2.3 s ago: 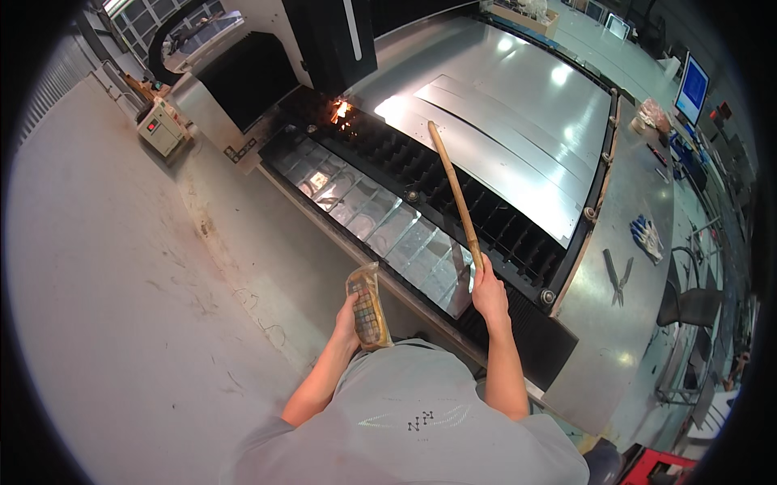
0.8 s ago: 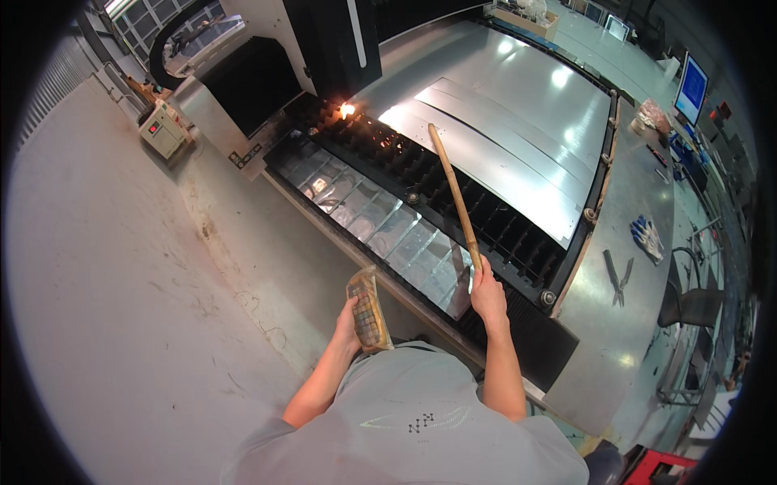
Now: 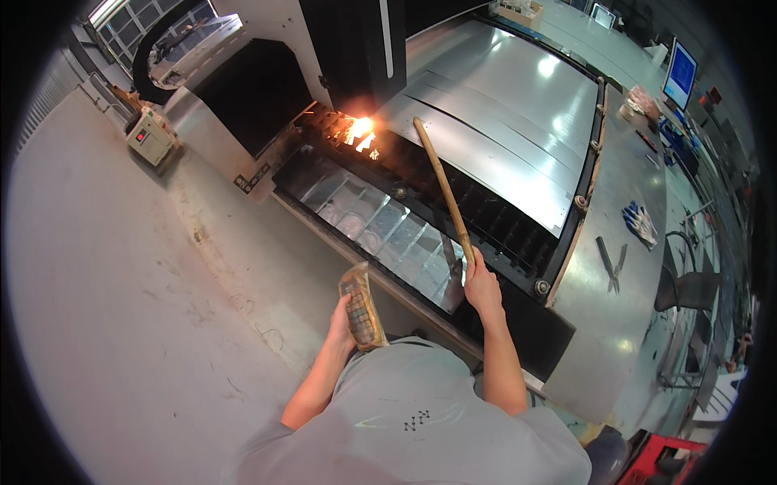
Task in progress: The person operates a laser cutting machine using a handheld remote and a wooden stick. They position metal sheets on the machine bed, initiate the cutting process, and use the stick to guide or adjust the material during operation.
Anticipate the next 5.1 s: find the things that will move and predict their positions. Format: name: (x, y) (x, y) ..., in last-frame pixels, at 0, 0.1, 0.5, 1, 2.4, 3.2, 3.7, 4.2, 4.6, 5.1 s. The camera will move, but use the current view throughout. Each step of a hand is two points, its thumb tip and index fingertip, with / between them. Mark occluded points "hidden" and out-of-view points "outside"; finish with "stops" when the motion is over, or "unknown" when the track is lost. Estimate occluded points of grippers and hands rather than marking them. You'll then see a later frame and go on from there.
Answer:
wooden stick: (448, 194) (449, 194) (448, 197) (450, 199) (462, 182) (463, 215) (488, 223) (511, 240) (502, 234) (459, 258)
plastic-wrapped remote control: (361, 308) (361, 308) (359, 309) (358, 310) (343, 311) (334, 241) (409, 246) (408, 349) (404, 436) (214, 462)
left hand: (348, 295)/(361, 294) (348, 295)/(360, 294) (347, 296)/(359, 294) (345, 297)/(357, 294) (329, 296)/(342, 297) (341, 208)/(363, 233) (224, 360)/(219, 377) unknown
right hand: (470, 262)/(475, 247) (471, 262)/(475, 247) (470, 262)/(476, 246) (470, 262)/(475, 246) (471, 235)/(479, 222) (443, 290)/(455, 284) (485, 298)/(489, 289) (507, 309)/(508, 300) (507, 301)/(505, 289) (465, 321)/(461, 309)

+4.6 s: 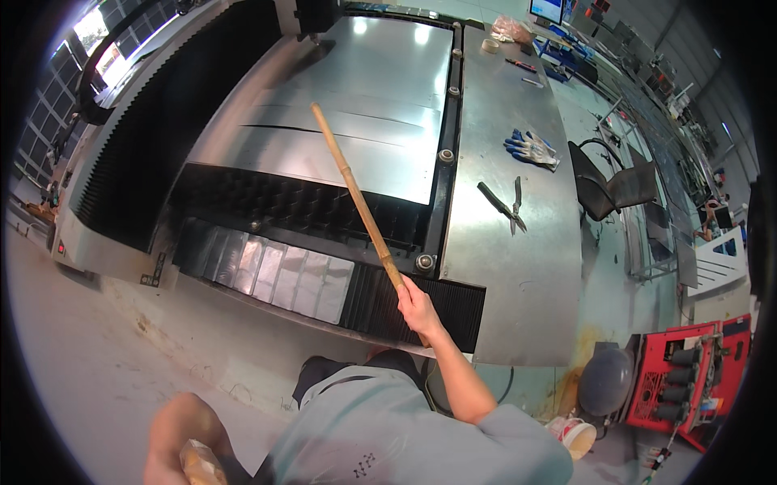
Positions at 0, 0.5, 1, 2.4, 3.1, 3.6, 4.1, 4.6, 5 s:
wooden stick: (369, 223) (339, 258) (344, 247) (328, 110) (328, 178) (498, 463) (556, 409) (553, 392) (589, 310)
plastic-wrapped remote control: (202, 466) outside (145, 475) (215, 339) (226, 341) (325, 380) (499, 385) (566, 333) (587, 309)
right hand: (399, 287)/(397, 274) (363, 323)/(359, 311) (362, 318)/(362, 305) (332, 131)/(342, 126) (315, 236)/(332, 226) (422, 440)/(427, 433) (515, 437)/(513, 437) (538, 417)/(535, 418) (589, 345)/(587, 343)

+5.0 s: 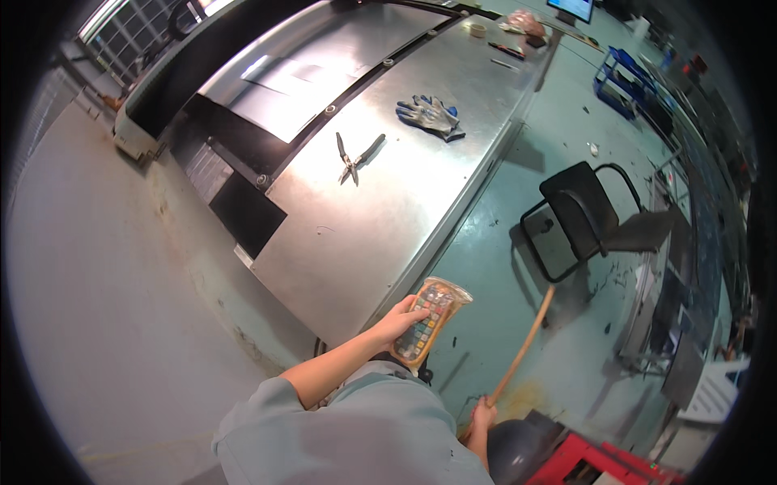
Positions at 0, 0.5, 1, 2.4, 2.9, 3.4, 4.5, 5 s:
wooden stick: (516, 361) (604, 256) (533, 135) (452, 100) stops
plastic-wrapped remote control: (426, 321) (477, 210) (487, 169) (484, 103) (500, 103) (498, 99) (484, 115) (474, 141)
black-handled tin snips: (356, 160) (356, 160) (356, 160) (356, 160) (356, 160) (356, 160) (356, 160) (349, 178)
left hand: (428, 309)/(430, 303) (468, 203)/(470, 204) (474, 169)/(469, 172) (471, 112)/(466, 117) (489, 110)/(486, 113) (497, 109)/(486, 115) (487, 123)/(477, 128) (488, 113)/(481, 119)
right hand: (481, 398)/(483, 394) (553, 275)/(553, 271) (557, 184)/(556, 180) (473, 90)/(465, 87) (507, 71)/(501, 68) (491, 68)/(486, 67) (419, 118)/(408, 118) (370, 183)/(334, 176)

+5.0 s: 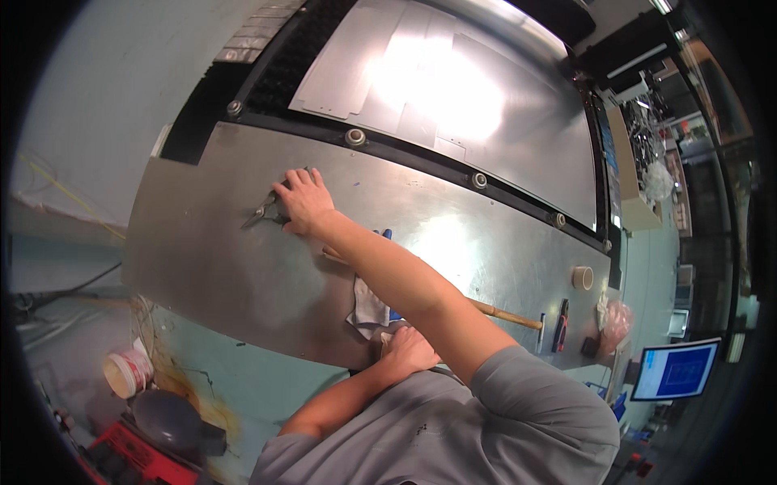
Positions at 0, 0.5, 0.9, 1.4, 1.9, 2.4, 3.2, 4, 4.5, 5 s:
plastic-wrapped remote control: (386, 343) (432, 343) (405, 346) stops
black-handled tin snips: (270, 210) (370, 198) (527, 292) (558, 281) (608, 250) (595, 245) (597, 241) (604, 232) (602, 248) (569, 273)
large cut metal sheet: (498, 109) (498, 109) (498, 109) (498, 109) (498, 109) (498, 109) (498, 109) (499, 134) (500, 132) (503, 125)
left hand: (444, 344)/(438, 334) (427, 340)/(423, 325) (468, 217)/(462, 215) (490, 175)/(492, 161) (494, 178)/(500, 169) (516, 196)/(522, 182) (507, 186)/(513, 173) (511, 187)/(517, 173) (508, 186)/(512, 179) (516, 178)/(523, 175)
right hand: (288, 231)/(279, 184) (371, 204)/(362, 213) (516, 300)/(503, 292) (545, 286)/(532, 286) (595, 260)/(595, 257) (587, 251)/(584, 251) (590, 244)/(585, 245) (597, 235)/(593, 235) (594, 255)/(590, 254) (561, 289)/(555, 277)

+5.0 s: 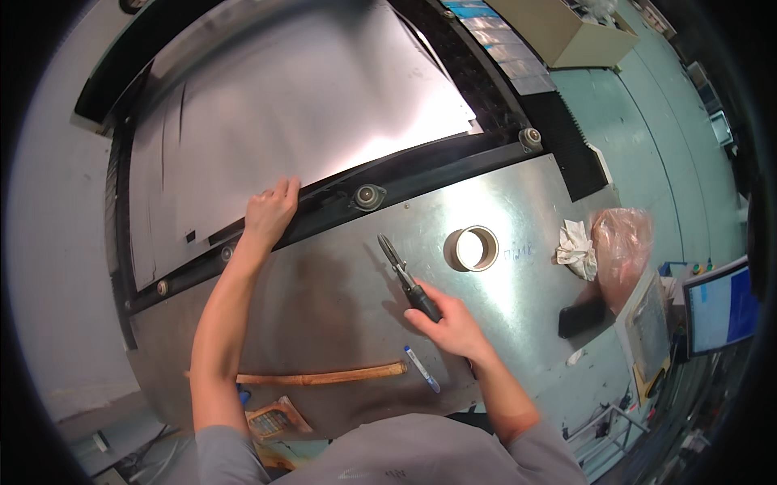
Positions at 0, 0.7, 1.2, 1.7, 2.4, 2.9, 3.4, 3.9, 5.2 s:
black-handled tin snips: (407, 280) (369, 188) (360, 156) (386, 148) (336, 257) (338, 236) (239, 191) (171, 228) (291, 286)
large cut metal sheet: (303, 109) (300, 111) (294, 109) (299, 104) (299, 106) (294, 106) (282, 98) (283, 96) (297, 119)
left hand: (285, 194)/(290, 183) (307, 194)/(304, 194) (315, 191)/(305, 186) (258, 207)/(259, 192) (262, 202)/(264, 197) (263, 200)/(265, 194) (264, 200)/(266, 196) (266, 207)/(266, 201) (218, 221)/(204, 208)
right hand: (409, 309)/(411, 282) (348, 226)/(355, 187) (349, 178)/(353, 154) (374, 170)/(379, 145) (339, 290)/(342, 257) (339, 276)/(349, 257) (246, 223)/(249, 185) (172, 250)/(192, 247) (283, 313)/(297, 289)

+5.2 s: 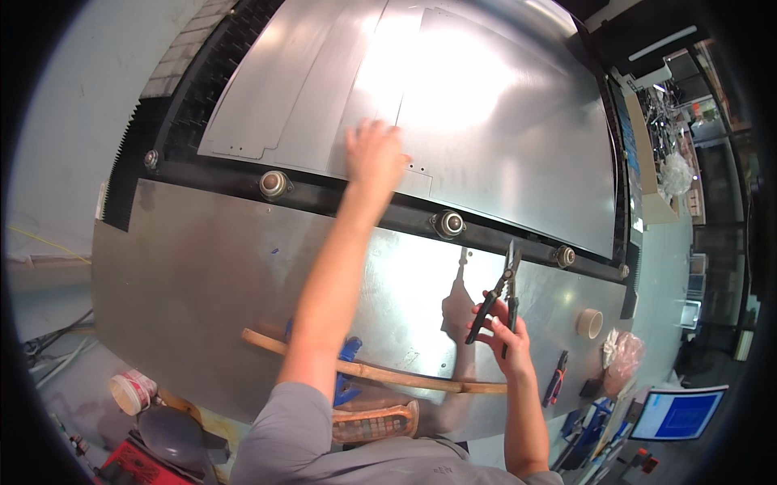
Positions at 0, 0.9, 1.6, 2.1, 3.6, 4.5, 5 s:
black-handled tin snips: (501, 295) (476, 304) (475, 304) (466, 196) (413, 72) (414, 72) (420, 72)
narrow cut metal strip: (381, 87) (381, 87) (391, 58) (388, 66) (381, 51) (337, 59) (344, 57)
left hand: (406, 159)/(394, 131) (385, 110)/(356, 90) (382, 107)/(365, 91) (384, 108)/(365, 95) (363, 81)/(356, 71) (291, 91)/(279, 73) (391, 150)/(383, 136)
right hand: (494, 319)/(485, 295) (470, 331)/(461, 306) (471, 332)/(458, 307) (461, 233)/(473, 200) (415, 98)/(437, 78) (414, 100)/(439, 77) (419, 98)/(444, 76)

